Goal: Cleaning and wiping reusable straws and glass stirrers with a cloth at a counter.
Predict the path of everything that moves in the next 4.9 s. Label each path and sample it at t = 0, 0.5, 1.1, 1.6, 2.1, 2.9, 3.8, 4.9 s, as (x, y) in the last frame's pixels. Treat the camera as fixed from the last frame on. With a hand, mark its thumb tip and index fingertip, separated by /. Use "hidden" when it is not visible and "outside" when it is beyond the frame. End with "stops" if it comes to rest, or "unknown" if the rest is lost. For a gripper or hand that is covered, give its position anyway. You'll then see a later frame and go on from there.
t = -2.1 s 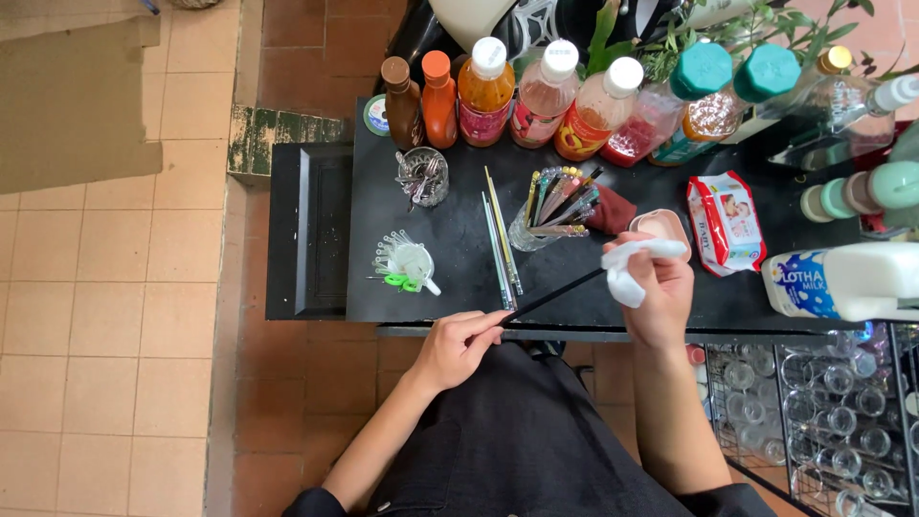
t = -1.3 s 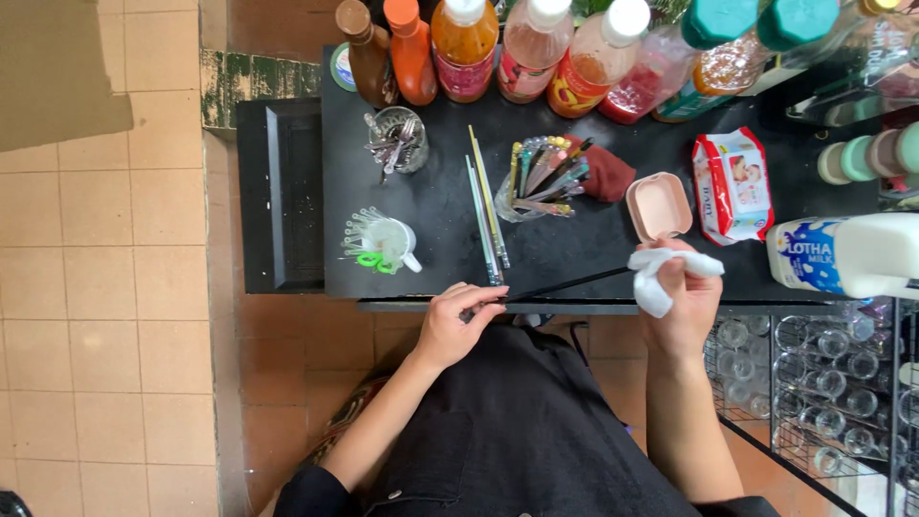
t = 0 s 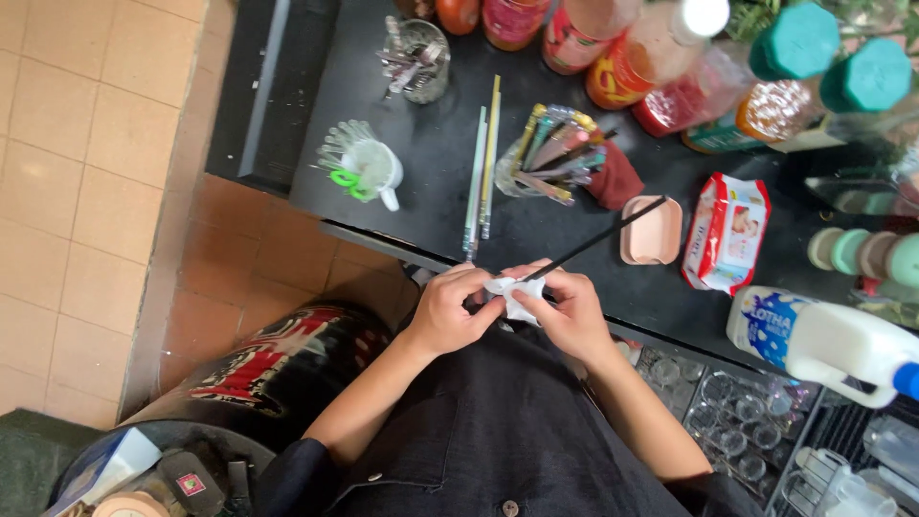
white wet wipe: (517, 296) (548, 227) (592, 263) (558, 276) (533, 249) (552, 233) (547, 247) (564, 285)
black chopstick: (574, 251) (475, 240) (454, 199) (450, 193) stops
yellow chopstick: hidden hidden hidden (533, 123) (392, 121) (467, 245) (474, 247) (651, 293)
left hand: (506, 299)/(500, 286) (403, 272)/(404, 263) (434, 252)/(429, 245) (533, 134)/(536, 113) (297, 118)/(286, 109) (398, 259)/(412, 248) (406, 254)/(424, 246) (546, 274)/(552, 267)
right hand: (522, 290)/(515, 279) (543, 213)/(541, 202) (615, 274)/(614, 242) (575, 282)/(568, 254) (552, 250)/(535, 226) (569, 224)/(558, 206) (565, 241)/(563, 224) (574, 286)/(575, 267)

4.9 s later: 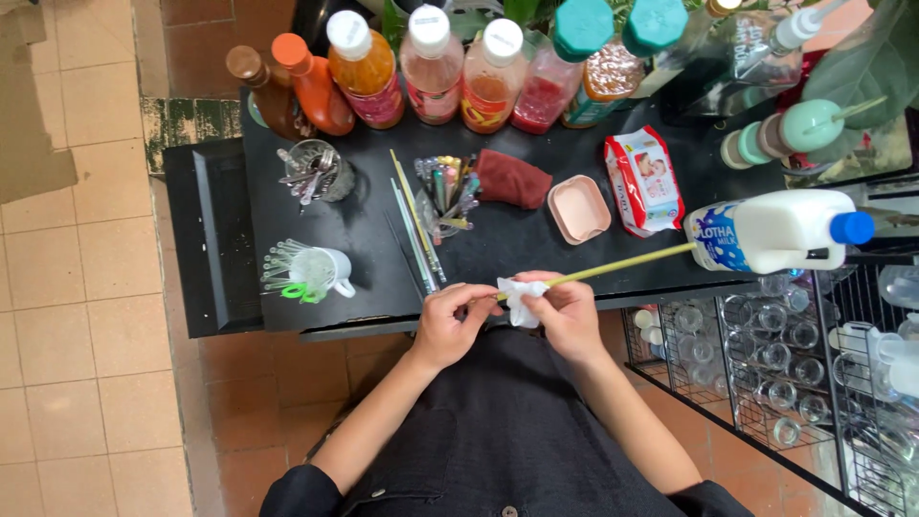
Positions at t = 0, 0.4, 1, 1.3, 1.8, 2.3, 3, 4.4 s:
white wet wipe: (520, 299) (639, 264) (571, 269) (537, 286) (567, 278) (528, 269) (533, 273) (540, 271)
yellow chopstick: (592, 271) (585, 274) (548, 269) (538, 272) (550, 266) (549, 277) (551, 278) (563, 273)
left hand: (494, 299)/(497, 290) (533, 295)/(529, 286) (520, 278)/(523, 269) (523, 266)/(527, 255) (524, 264)/(529, 256) (525, 267)/(527, 256) stops
right hand: (528, 296)/(522, 280) (650, 259)/(649, 245) (576, 267)/(568, 253) (546, 287)/(541, 275) (572, 280)/(570, 268) (538, 272)/(531, 259) (544, 277)/(539, 258) (548, 275)/(551, 238)

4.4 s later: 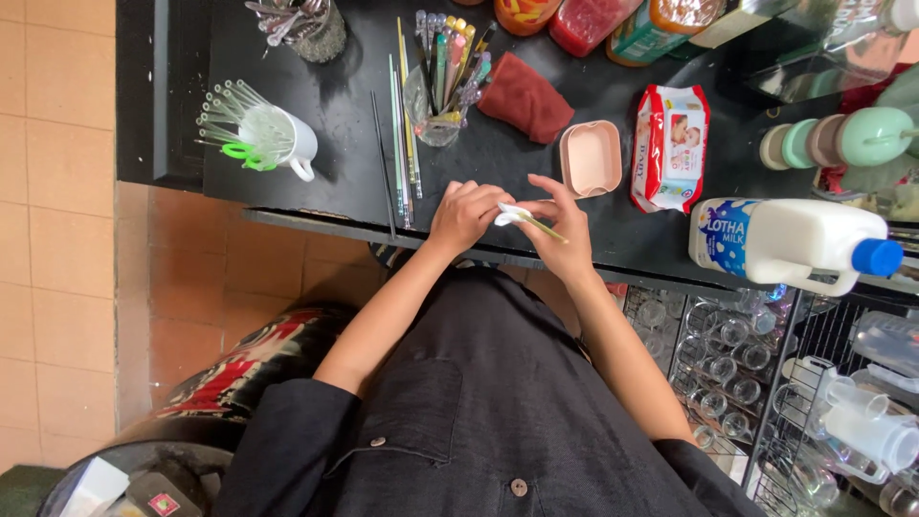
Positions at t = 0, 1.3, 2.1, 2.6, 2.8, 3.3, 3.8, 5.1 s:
white wet wipe: (510, 214) (611, 189) (521, 228) (504, 204) (499, 209) (499, 219) (531, 206) (475, 218)
yellow chopstick: (534, 223) (367, 184) (384, 135) stops
pink chopstick: hidden hidden (436, 107) (445, 171) (491, 199) (530, 183) (515, 204) (479, 209)
left hand: (505, 209)/(507, 200) (380, 251)/(374, 248) (432, 116)/(427, 98) (355, 246)/(352, 237) (433, 253)/(431, 244) (489, 250)/(493, 241) (492, 209)/(502, 202) (480, 207)/(488, 199)
right hand: (517, 221)/(533, 181) (633, 187)/(626, 176) (540, 219)/(531, 212) (513, 196)/(512, 185) (515, 192)/(519, 178) (508, 213)/(489, 210) (543, 197)/(535, 188) (487, 225)/(486, 208)

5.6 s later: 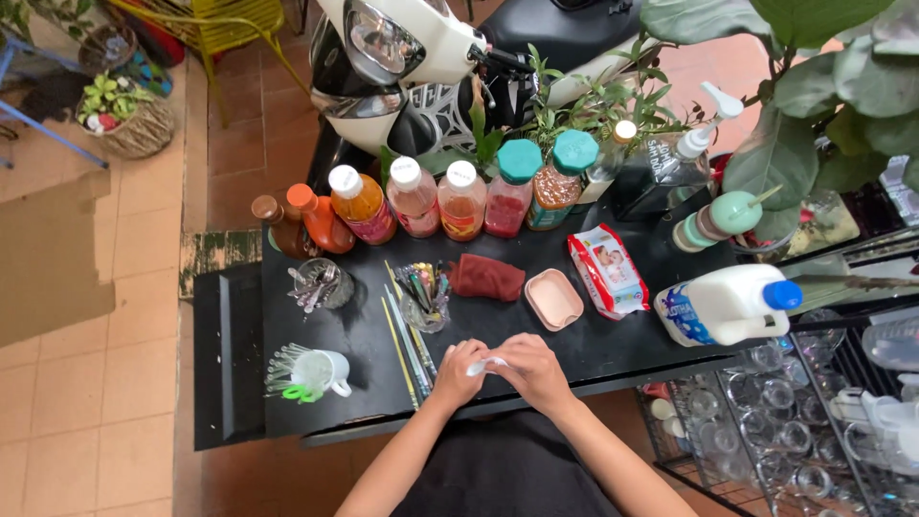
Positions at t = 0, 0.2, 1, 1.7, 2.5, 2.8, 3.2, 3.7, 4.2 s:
white wet wipe: (482, 366) (499, 359) (503, 363) (492, 372) (509, 373) (528, 359) (504, 368) (510, 382) (513, 375)
pink chopstick: (492, 360) (512, 355) (518, 359) (507, 368) (526, 361) (532, 355) (515, 360) (516, 376) (531, 372)
left hand: (489, 366)/(491, 358) (499, 359)/(501, 352) (503, 369)/(500, 367) (499, 374)/(501, 367) (509, 373)/(508, 368) (516, 373)/(506, 371) (506, 375)/(495, 374) (506, 383)/(504, 378) (511, 373)/(515, 359)
right hand: (490, 369)/(487, 355) (508, 360)/(505, 347) (513, 362)/(510, 353) (504, 369)/(501, 357) (519, 367)/(515, 356) (534, 350)/(530, 341) (512, 364)/(511, 357) (515, 381)/(513, 368) (518, 376)/(513, 365)

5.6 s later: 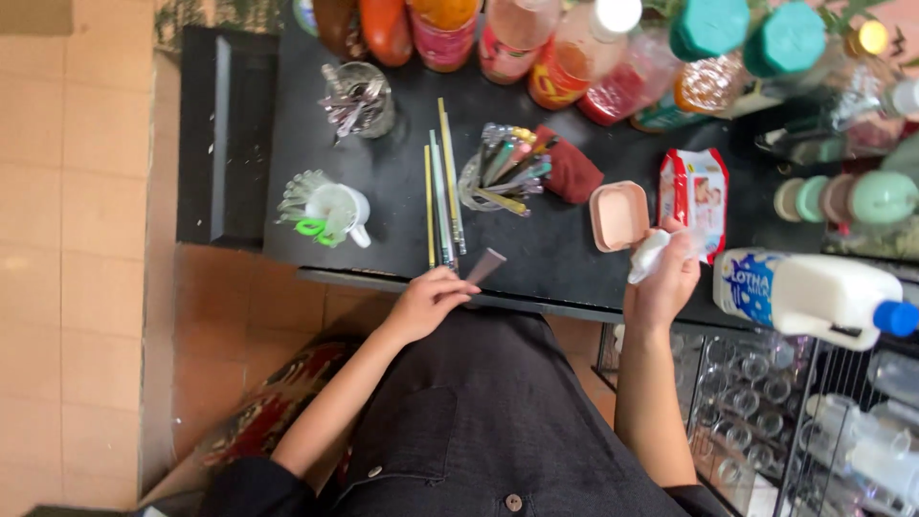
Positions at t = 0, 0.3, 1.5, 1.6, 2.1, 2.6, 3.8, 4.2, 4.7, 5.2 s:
white wet wipe: (650, 254) (632, 224) (616, 244) (608, 253) (555, 235) (510, 266) (581, 266) (600, 222) (566, 249) (683, 233)
pink chopstick: (481, 269) (413, 215) (431, 210) stops
yellow chopstick: hidden hidden (534, 200) (506, 200) (532, 259) (547, 251) (553, 250) (575, 243) (554, 244) (581, 240)
left hand: (466, 298)/(473, 288) (430, 286)/(428, 272) (540, 203)/(535, 191) (509, 199)/(499, 195) (445, 295)/(431, 292) (509, 297)/(521, 287) (538, 249)/(542, 244) (547, 248)/(545, 243) (535, 251)/(537, 243) (541, 254)/(542, 250)
right hand: (684, 235)/(668, 225) (645, 206)/(645, 201) (638, 248)/(614, 247) (650, 244)/(614, 242) (628, 251)/(573, 237) (524, 278)/(514, 274) (586, 267)/(586, 250) (609, 238)/(604, 229) (580, 255)/(580, 235) (681, 245)/(684, 234)

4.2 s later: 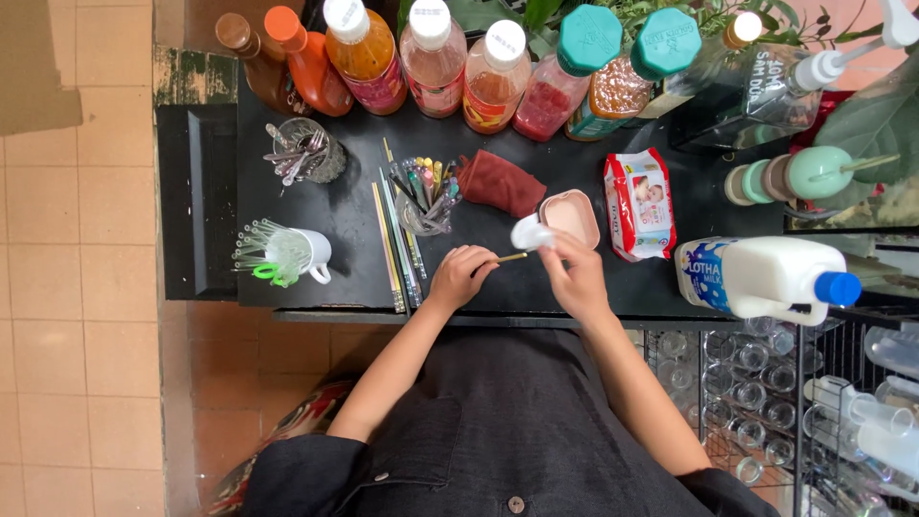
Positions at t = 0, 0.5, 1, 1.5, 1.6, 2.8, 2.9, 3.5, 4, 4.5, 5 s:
white wet wipe: (531, 233) (498, 263) (617, 231) (518, 265) (514, 268) (514, 288) (511, 289) (490, 280) (501, 292) (513, 276) (503, 290)
yellow chopstick: (517, 256) (496, 260) (525, 252) (521, 257) (524, 256) (506, 265) (503, 267) (511, 278) (516, 287) (534, 269) (499, 274)
right hand: (542, 247)/(537, 239) (515, 267)/(506, 249) (617, 243)/(620, 232) (535, 268)/(539, 259) (528, 263)/(538, 243) (522, 284)/(517, 272) (526, 289)/(518, 273) (502, 281)/(492, 261) (515, 289)/(506, 281) (526, 271)/(512, 258) (518, 288)/(507, 275)

